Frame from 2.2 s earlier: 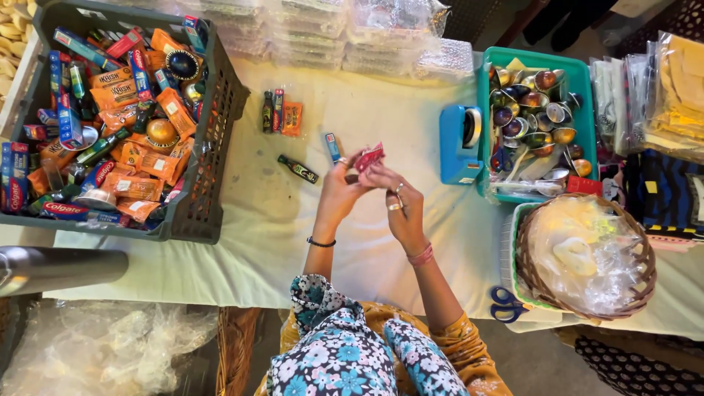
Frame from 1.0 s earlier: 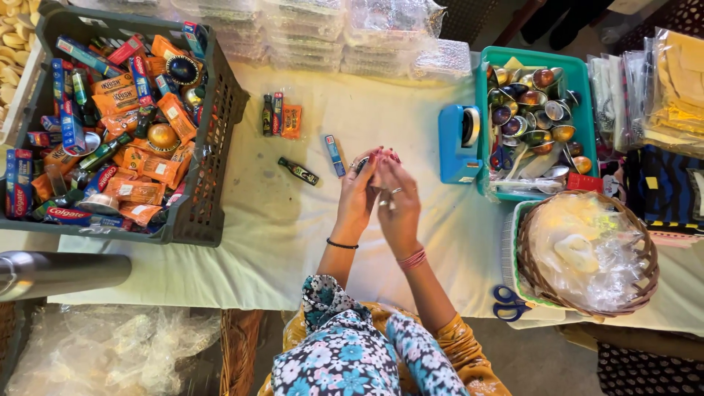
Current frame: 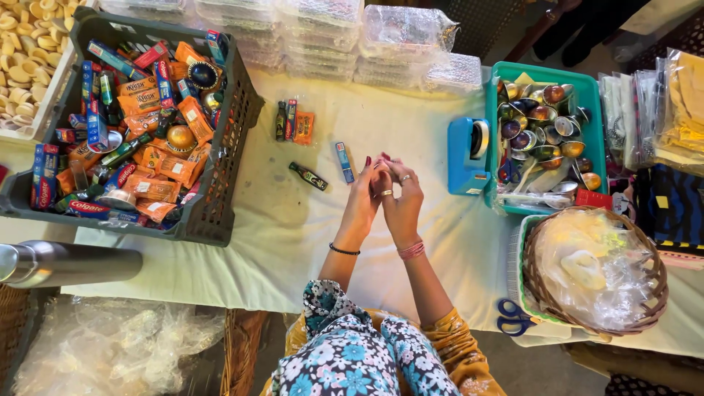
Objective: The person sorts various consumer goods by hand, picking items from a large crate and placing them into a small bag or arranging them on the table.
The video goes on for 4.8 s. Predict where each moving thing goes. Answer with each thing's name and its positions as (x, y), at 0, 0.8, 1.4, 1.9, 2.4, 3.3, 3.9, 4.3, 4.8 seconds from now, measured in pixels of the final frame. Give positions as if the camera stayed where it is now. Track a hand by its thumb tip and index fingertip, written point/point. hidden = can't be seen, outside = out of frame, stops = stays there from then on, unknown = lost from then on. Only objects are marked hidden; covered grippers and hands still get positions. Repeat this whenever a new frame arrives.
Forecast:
red patterned pouch: (383, 162) (390, 166) (377, 216) (380, 232) (382, 233) (376, 237) (375, 237) (386, 231) (413, 224)
dark blue domed capsule with silver base: hidden hidden (368, 188) (351, 177) (344, 191) hidden hidden hidden hidden
small dark green bottle: (309, 176) (309, 176) (309, 176) (309, 176) (309, 176) (309, 176) (325, 160) (337, 185) (332, 184)
small blue and red toothpaste box: (344, 162) (344, 162) (344, 162) (344, 162) (344, 162) (344, 162) (355, 163) (360, 196) (358, 195)
left hand: (368, 163)/(383, 163) (375, 163)/(393, 166) (362, 173)/(372, 171) (342, 164)/(350, 158) (366, 212)/(366, 193) (361, 183)/(335, 154) (357, 189)/(351, 163) (363, 220)/(354, 195) (359, 218)/(352, 194)
right hand: (384, 178)/(387, 162) (381, 198)/(375, 180) (379, 222)/(373, 203) (387, 226)/(381, 221) (391, 224)/(387, 221) (386, 227)/(383, 225) (385, 228)/(381, 224) (392, 224)/(392, 220) (563, 221)/(568, 218)

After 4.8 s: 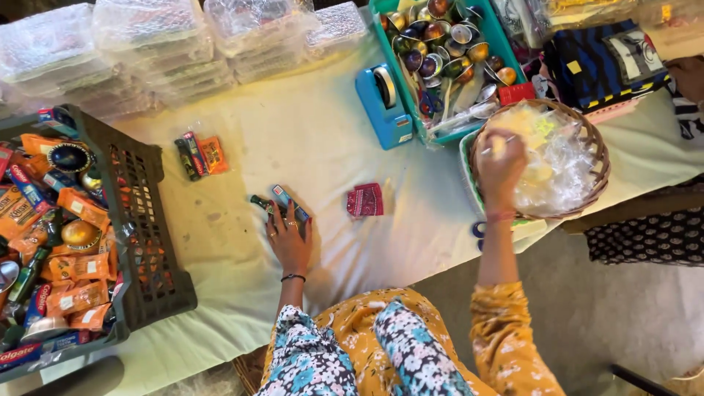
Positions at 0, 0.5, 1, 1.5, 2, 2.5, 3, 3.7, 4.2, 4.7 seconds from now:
small blue and red toothpaste box: (290, 205) (272, 213) stops
small clear plastic bag: hidden hidden hidden hidden (534, 131) (538, 128) (521, 116) (327, 189) (326, 205) (329, 200)
left hand: (310, 221)/(291, 203) (305, 224)/(283, 206) (304, 226)/(283, 210) (304, 227)/(282, 210) (304, 228)/(281, 211) (304, 228)/(283, 212) (316, 218)/(279, 199) (305, 177)/(309, 179) (318, 185)/(317, 183) (303, 177)/(318, 180)
right hand: (490, 138)/(492, 132) (480, 129)/(493, 121) (523, 128)/(525, 130) (498, 140)/(503, 124) (537, 114)/(548, 108) (560, 124)/(565, 125) (555, 108)/(559, 107) (344, 177)/(340, 169) (330, 193)/(326, 173) (350, 168)/(340, 182)

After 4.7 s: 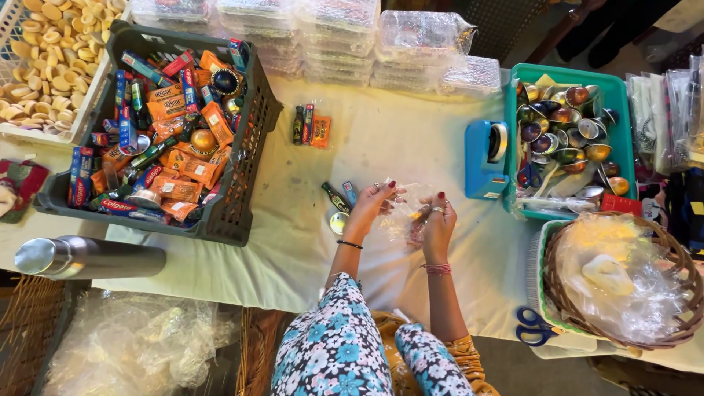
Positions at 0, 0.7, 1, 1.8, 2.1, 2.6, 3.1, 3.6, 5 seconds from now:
small clear plastic bag: (405, 213) (413, 215) (411, 216) (395, 202) (376, 194) (388, 183) (383, 180) (397, 177) (389, 221)
left hand: (392, 183)/(401, 192) (398, 187)/(401, 193) (392, 182)/(397, 192) (373, 171)/(371, 180) (344, 169)/(345, 175) (378, 184)/(379, 191) (369, 177)/(372, 191) (369, 177)/(370, 182) (393, 205)/(390, 210)
right hand: (440, 194)/(423, 202) (447, 196)/(441, 194) (446, 196)/(437, 199) (428, 202)/(412, 199) (402, 222)/(398, 215) (425, 203)/(419, 192) (408, 211)/(404, 209) (433, 197)/(430, 194) (416, 214)/(417, 211)

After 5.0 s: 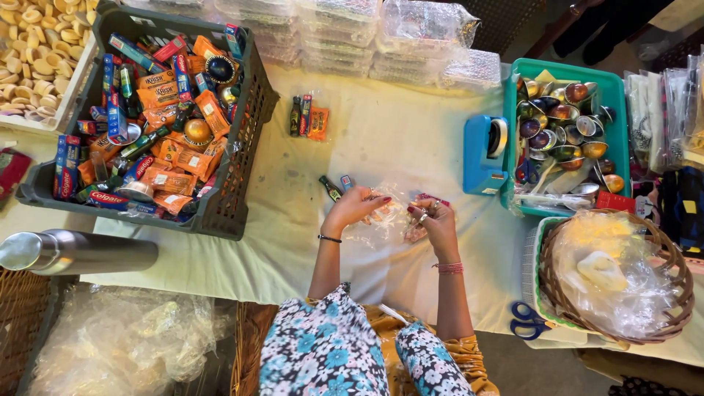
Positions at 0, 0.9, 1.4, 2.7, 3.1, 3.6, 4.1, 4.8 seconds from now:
small dark green bottle: (331, 188) (331, 188) (332, 197) (434, 181) (434, 185) (411, 190) (381, 228) (350, 196)
small clear plastic bag: (385, 216) (279, 159) (326, 167) (381, 195) (382, 208) (388, 219) (391, 232) (375, 198)
left hand: (390, 199)/(386, 204) (276, 168)/(280, 163) (318, 170)/(320, 168) (395, 193)/(393, 190) (399, 202)/(401, 197) (405, 203)/(410, 202) (396, 195)/(407, 189) (365, 195)/(365, 193)
right hand: (413, 209)/(413, 206) (355, 214)/(356, 201) (333, 206)/(338, 195) (420, 182)/(442, 154) (438, 192)/(446, 162) (411, 187)/(427, 173) (391, 204)/(387, 193) (410, 192)/(411, 187)

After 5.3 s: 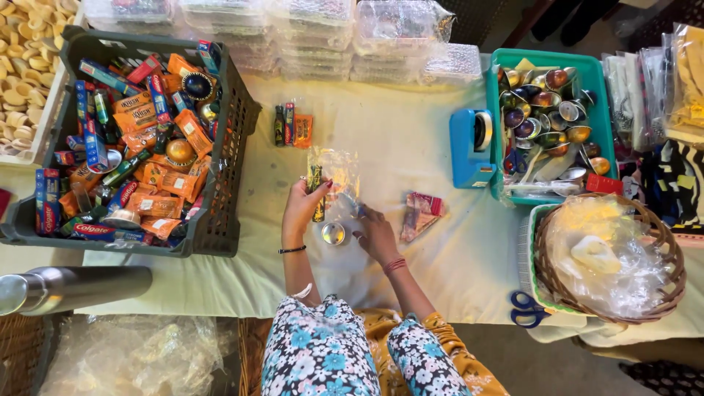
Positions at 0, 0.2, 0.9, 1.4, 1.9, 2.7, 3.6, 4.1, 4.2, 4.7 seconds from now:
dark blue domed capsule with silver base: (333, 233) (333, 233) (333, 233) (333, 233) (333, 233) (333, 233) (333, 233) (333, 229) (361, 215) (405, 179)
small dark green bottle: (317, 192) (318, 192) (344, 195) (359, 200) (360, 202) (362, 207) (343, 200) (318, 193) (322, 195) (353, 201)
small blue and red toothpaste box: (352, 205) (377, 198) (456, 176) (471, 192) (427, 206) (395, 219) (361, 213) (340, 198) (342, 200) (386, 212)
small clear plastic bag: (333, 185) (334, 184) (365, 192) (376, 202) (374, 203) (379, 212) (364, 206) (337, 183) (341, 186) (369, 201)
left hand: (327, 182)/(327, 180) (329, 183)/(330, 179) (358, 197)/(358, 193) (374, 214)/(368, 204) (374, 217)/(373, 207) (378, 214)/(375, 214) (363, 203)/(365, 193) (332, 181)/(333, 172) (337, 184)/(335, 171) (367, 205)/(373, 188)
right hand: (357, 236)/(357, 218) (384, 214)/(385, 210) (429, 187)/(440, 164) (416, 185)/(466, 158) (403, 194)/(418, 162) (397, 199)/(402, 188) (388, 197)/(392, 196) (332, 238)/(326, 225) (357, 219)/(357, 209) (404, 183)/(413, 169)

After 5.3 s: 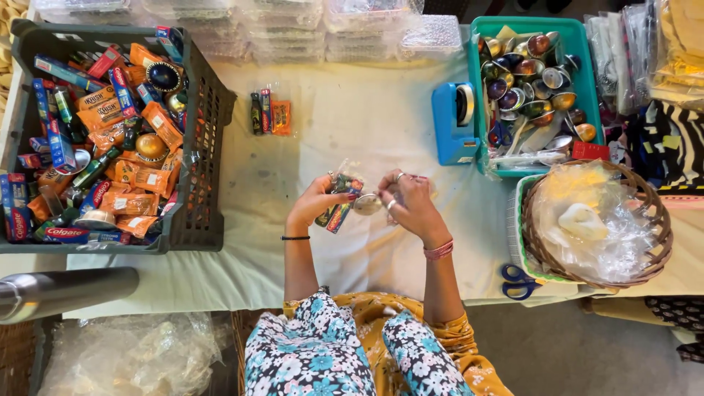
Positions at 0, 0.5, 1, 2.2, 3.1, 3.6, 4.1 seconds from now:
dark blue domed capsule with silver base: (367, 204) (360, 214) (362, 205) (357, 186) (332, 126) (327, 125) (325, 125)
small dark green bottle: (331, 200) (333, 195) (335, 196) (334, 173) (309, 118) (306, 113) (302, 114)
small blue and red toothpaste box: (343, 206) (346, 199) (346, 196) (345, 174) (319, 116) (316, 112) (312, 113)
small clear plastic bag: (356, 198) (358, 197) (357, 194) (354, 171) (326, 114) stops
left hand: (352, 197)/(355, 185) (351, 197)/(355, 182) (335, 176)/(339, 178) (300, 162)/(278, 150) (296, 128)/(278, 108) (295, 127)/(274, 110) (318, 140)/(304, 119)
right hand: (383, 193)/(386, 191) (376, 188)/(391, 161) (367, 200)/(367, 195) (366, 180)/(368, 180) (339, 120)/(344, 122) (338, 120)/(341, 118) (336, 109)/(343, 118)

